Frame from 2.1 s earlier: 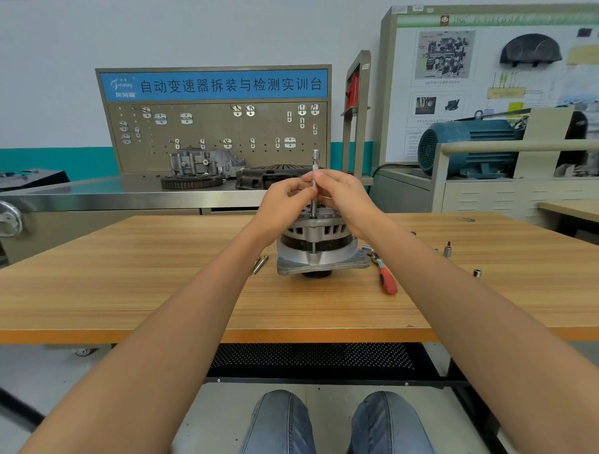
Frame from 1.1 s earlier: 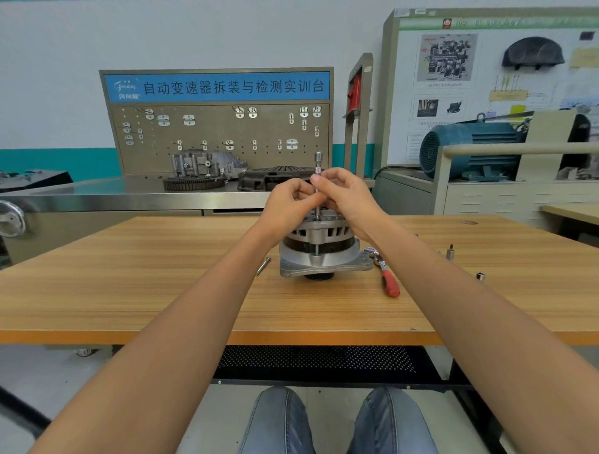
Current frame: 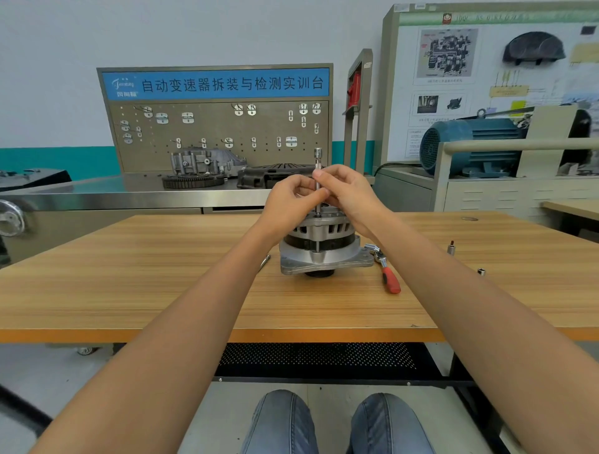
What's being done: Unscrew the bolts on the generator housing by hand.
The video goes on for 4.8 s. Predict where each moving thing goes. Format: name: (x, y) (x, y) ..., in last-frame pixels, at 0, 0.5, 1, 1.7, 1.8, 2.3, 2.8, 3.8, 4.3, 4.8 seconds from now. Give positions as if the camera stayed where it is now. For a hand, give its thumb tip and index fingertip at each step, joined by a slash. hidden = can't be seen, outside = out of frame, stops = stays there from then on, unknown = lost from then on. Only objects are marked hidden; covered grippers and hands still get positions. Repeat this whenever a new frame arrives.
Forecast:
left hand: (326, 188)/(322, 189) (321, 189)/(314, 192) (320, 188)/(321, 190) (318, 189)/(320, 192) (320, 191)/(321, 190) (317, 184)/(313, 198) (324, 189)/(308, 192) (319, 185)/(321, 195) (322, 187)/(317, 193) (323, 188)/(314, 190)
right hand: (313, 173)/(312, 177) (307, 172)/(308, 177) (317, 172)/(304, 176) (297, 175)/(301, 176) (295, 176)/(302, 177) (302, 174)/(307, 179) (304, 170)/(300, 174) (312, 172)/(302, 176) (309, 174)/(305, 178) (307, 176)/(306, 178)

